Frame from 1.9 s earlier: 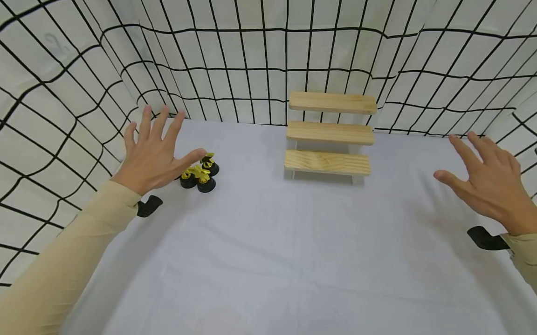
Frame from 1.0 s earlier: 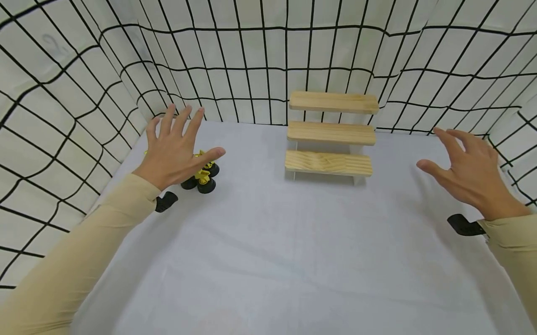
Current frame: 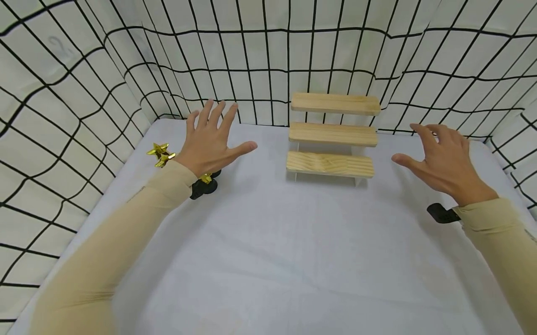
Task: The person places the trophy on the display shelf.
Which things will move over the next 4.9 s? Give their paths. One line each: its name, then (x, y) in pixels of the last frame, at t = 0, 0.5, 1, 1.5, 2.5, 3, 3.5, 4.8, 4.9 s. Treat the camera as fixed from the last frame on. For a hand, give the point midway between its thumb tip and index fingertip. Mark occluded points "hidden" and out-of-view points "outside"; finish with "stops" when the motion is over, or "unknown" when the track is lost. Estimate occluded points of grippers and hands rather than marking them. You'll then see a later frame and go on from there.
three-tier wooden display shelf: (333, 136) (333, 136) (333, 136) (333, 136) (333, 135) (331, 138) (331, 145) (329, 160) (329, 161)
right hand: (390, 139) (376, 138) (363, 136) (352, 135) (344, 142) (344, 148) (345, 154) (343, 170) (344, 171)

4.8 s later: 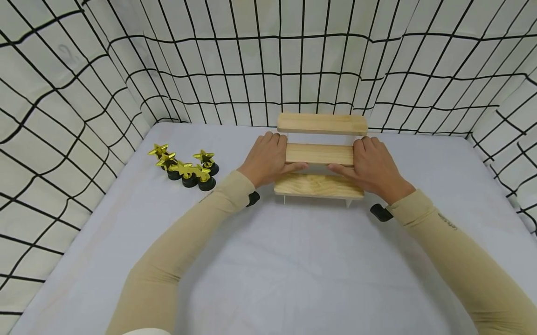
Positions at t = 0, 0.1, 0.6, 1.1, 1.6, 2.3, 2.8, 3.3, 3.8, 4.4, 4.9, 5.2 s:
three-tier wooden display shelf: (321, 155) (321, 156) (321, 164) stops
left hand: (282, 160) (282, 161) (282, 168) (281, 173) (279, 171) (237, 140) (201, 133) (174, 129) (153, 125) (142, 129) (147, 137) (151, 143)
right hand: (334, 165) (334, 166) (338, 173) (338, 178) stops

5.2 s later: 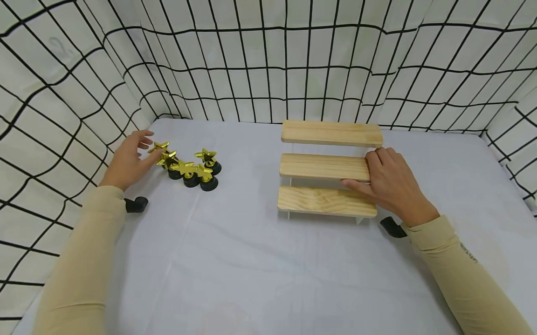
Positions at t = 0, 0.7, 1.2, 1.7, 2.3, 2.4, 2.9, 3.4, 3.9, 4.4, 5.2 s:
gold star trophy with black base: (163, 153) (163, 153) (163, 153) (163, 154) (162, 153) (163, 153) (162, 154) (159, 151) (153, 148) (147, 145) (139, 140)
left hand: (150, 141) (152, 150) (154, 152) (157, 154) (156, 155) (156, 155) (154, 156) (149, 151) (148, 147) (140, 143) (133, 137)

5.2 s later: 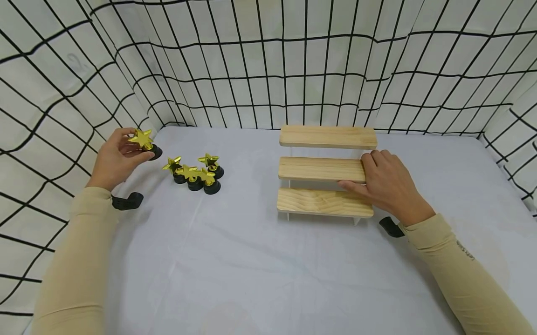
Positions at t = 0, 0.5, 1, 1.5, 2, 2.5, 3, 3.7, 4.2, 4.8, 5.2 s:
gold star trophy with black base: (147, 145) (146, 143) (151, 139) (160, 139) (171, 141) (186, 146) (197, 149) (205, 154) (218, 157) (245, 160) (260, 162)
left hand: (141, 143) (139, 141) (144, 138) (153, 138) (162, 141) (176, 146) (188, 150) (195, 157) (208, 159) (234, 161) (249, 164)

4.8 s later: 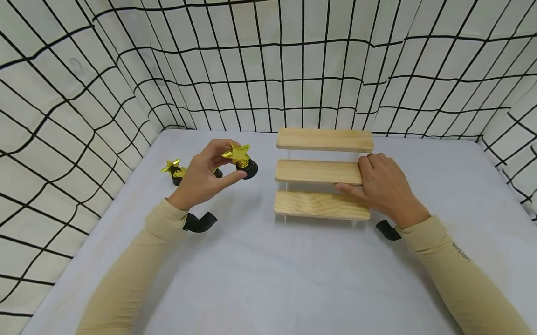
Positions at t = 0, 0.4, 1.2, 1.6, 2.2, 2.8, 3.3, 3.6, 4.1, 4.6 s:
gold star trophy with black base: (243, 162) (257, 165) (290, 177) (306, 184) (321, 190) (334, 195) (345, 196) (350, 197) (352, 200) (351, 206)
left hand: (232, 163) (246, 166) (281, 178) (297, 185) (313, 190) (326, 195) (337, 195) (342, 196) (344, 200) (343, 206)

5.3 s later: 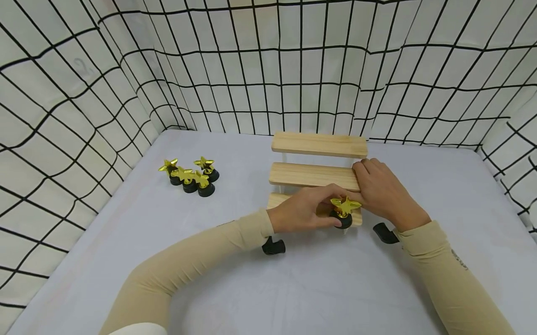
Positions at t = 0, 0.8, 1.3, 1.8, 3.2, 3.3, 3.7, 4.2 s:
left hand: (335, 211) (335, 208) (336, 207) (332, 207) (252, 155) (243, 150) (204, 133) (174, 131)

